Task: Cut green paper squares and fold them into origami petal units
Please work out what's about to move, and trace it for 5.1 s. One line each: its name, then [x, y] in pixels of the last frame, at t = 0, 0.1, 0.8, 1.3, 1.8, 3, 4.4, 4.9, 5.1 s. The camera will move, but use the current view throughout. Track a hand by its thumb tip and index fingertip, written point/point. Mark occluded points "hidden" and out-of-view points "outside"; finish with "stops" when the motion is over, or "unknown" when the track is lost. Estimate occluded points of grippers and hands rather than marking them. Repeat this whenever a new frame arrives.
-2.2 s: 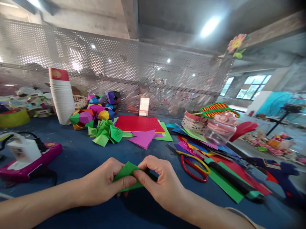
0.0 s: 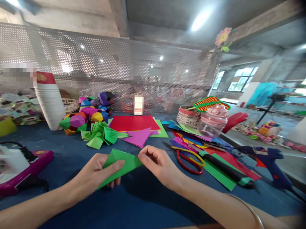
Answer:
green paper square: [120, 164] [122, 169] [124, 180] [122, 183] [122, 188] stops
red and yellow handled scissors: [187, 158] [187, 158] [187, 158] [187, 158] [187, 158] [187, 158] [139, 176] [119, 184] [118, 184]
left hand: [127, 163]/[118, 184] [129, 166]/[118, 189] [130, 161]/[124, 171] [128, 159]/[119, 172] [125, 164]/[118, 174] [125, 183]/[131, 188] [112, 206]/[129, 187] [111, 206]/[126, 189] [110, 208]/[124, 191]
right hand: [134, 156]/[141, 163] [130, 161]/[136, 165] [131, 166]/[138, 174] [132, 168]/[137, 176] [134, 174]/[137, 176] [153, 160]/[150, 159] [132, 170]/[136, 161] [117, 177]/[122, 165] [116, 180]/[118, 170]

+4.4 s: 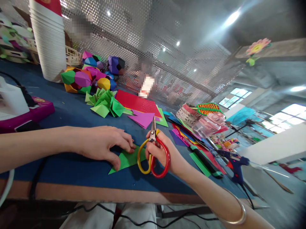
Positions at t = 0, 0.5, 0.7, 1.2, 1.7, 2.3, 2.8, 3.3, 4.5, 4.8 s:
red and yellow handled scissors: [153, 151] [140, 154] [138, 154] [168, 144] [156, 149] [166, 146] [143, 149] [117, 155] [169, 145] [180, 141]
left hand: [118, 169]/[135, 157] [117, 168]/[133, 158] [116, 170]/[131, 159] [116, 172]/[135, 153] [117, 171]/[133, 154] [123, 148]/[142, 141] [120, 142]/[140, 129] [110, 143]/[112, 150] [119, 140]/[140, 132] [121, 142]/[140, 134]
right hand: [143, 145]/[147, 139] [132, 147]/[136, 138] [129, 149]/[132, 142] [159, 141]/[161, 136] [150, 140]/[153, 135] [157, 138]/[159, 137] [136, 142]/[140, 138] [111, 149]/[117, 140] [160, 137]/[162, 135] [170, 136]/[171, 134]

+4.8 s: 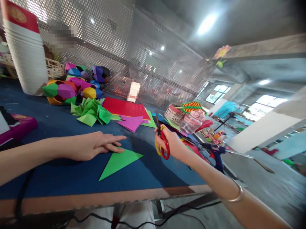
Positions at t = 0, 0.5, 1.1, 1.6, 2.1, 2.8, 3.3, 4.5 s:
green paper square: [119, 162] [119, 162] [113, 131] [118, 135] [118, 128] [117, 128] [117, 128] [122, 135]
red and yellow handled scissors: [162, 140] [168, 142] stops
left hand: [109, 148]/[128, 138] [114, 140]/[127, 129] [119, 122]/[123, 122] [121, 130]/[125, 127] [117, 121]/[124, 130] [117, 120]/[123, 129] [117, 121]/[123, 129] [116, 131]/[115, 122]
right hand: [155, 137]/[156, 134] [143, 150]/[142, 137] [123, 132]/[119, 132] [126, 134]/[121, 127] [129, 134]/[125, 118] [129, 134]/[125, 118] [130, 134]/[125, 121] [138, 138]/[132, 142]

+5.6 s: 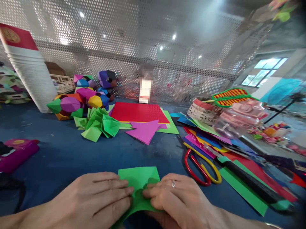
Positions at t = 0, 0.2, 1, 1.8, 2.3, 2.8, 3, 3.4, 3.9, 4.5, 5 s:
green paper square: [138, 190] [137, 187] [139, 185] [138, 185] [138, 187] [138, 190] [137, 197] [136, 200] [135, 200] [140, 200] [132, 204]
left hand: [121, 212]/[134, 203] [122, 185]/[125, 190] [129, 185]/[131, 181] [129, 180]/[120, 187] [128, 182]/[121, 187] [131, 183]/[121, 190] [130, 187]/[124, 191] [128, 182]/[123, 196] [123, 181]/[123, 189] [113, 201]/[143, 217] [113, 203]/[143, 212]

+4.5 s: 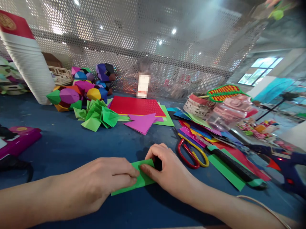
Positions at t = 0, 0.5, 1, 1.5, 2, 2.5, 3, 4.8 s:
green paper square: [138, 177] [131, 180] stops
red and yellow handled scissors: [191, 150] [191, 150] [189, 149] [163, 179] [143, 176] [167, 168] [171, 168] [126, 184]
left hand: [114, 177]/[140, 190] [114, 180]/[140, 187] [122, 174]/[141, 183] [124, 185]/[151, 147] [122, 185]/[145, 170] [123, 187]/[148, 146] [124, 187]/[148, 146] [117, 168]/[137, 170]
right hand: [145, 166]/[149, 165] [154, 154]/[151, 148] [192, 155]/[188, 143] [144, 169]/[150, 158] [134, 174]/[130, 165] [157, 165]/[154, 157] [154, 159]/[159, 152] [111, 178]/[117, 164]

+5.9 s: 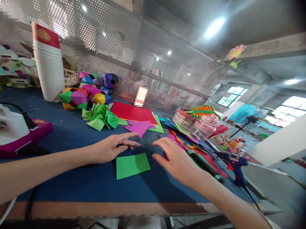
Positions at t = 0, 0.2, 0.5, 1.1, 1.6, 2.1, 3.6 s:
green paper square: [132, 165] [132, 166] [126, 159] [134, 149] [136, 147] [130, 145] [135, 148]
left hand: [129, 148]/[141, 136] [131, 142]/[137, 141] [135, 141]/[138, 136] [134, 164]/[140, 134] [135, 154]/[140, 132] [132, 139]/[135, 134] [138, 148]/[135, 145]
right hand: [155, 156]/[153, 147] [131, 181]/[131, 156] [133, 150]/[132, 155] [137, 147]/[149, 129] [137, 146]/[141, 133] [141, 146]/[142, 134] [142, 139]/[143, 145]

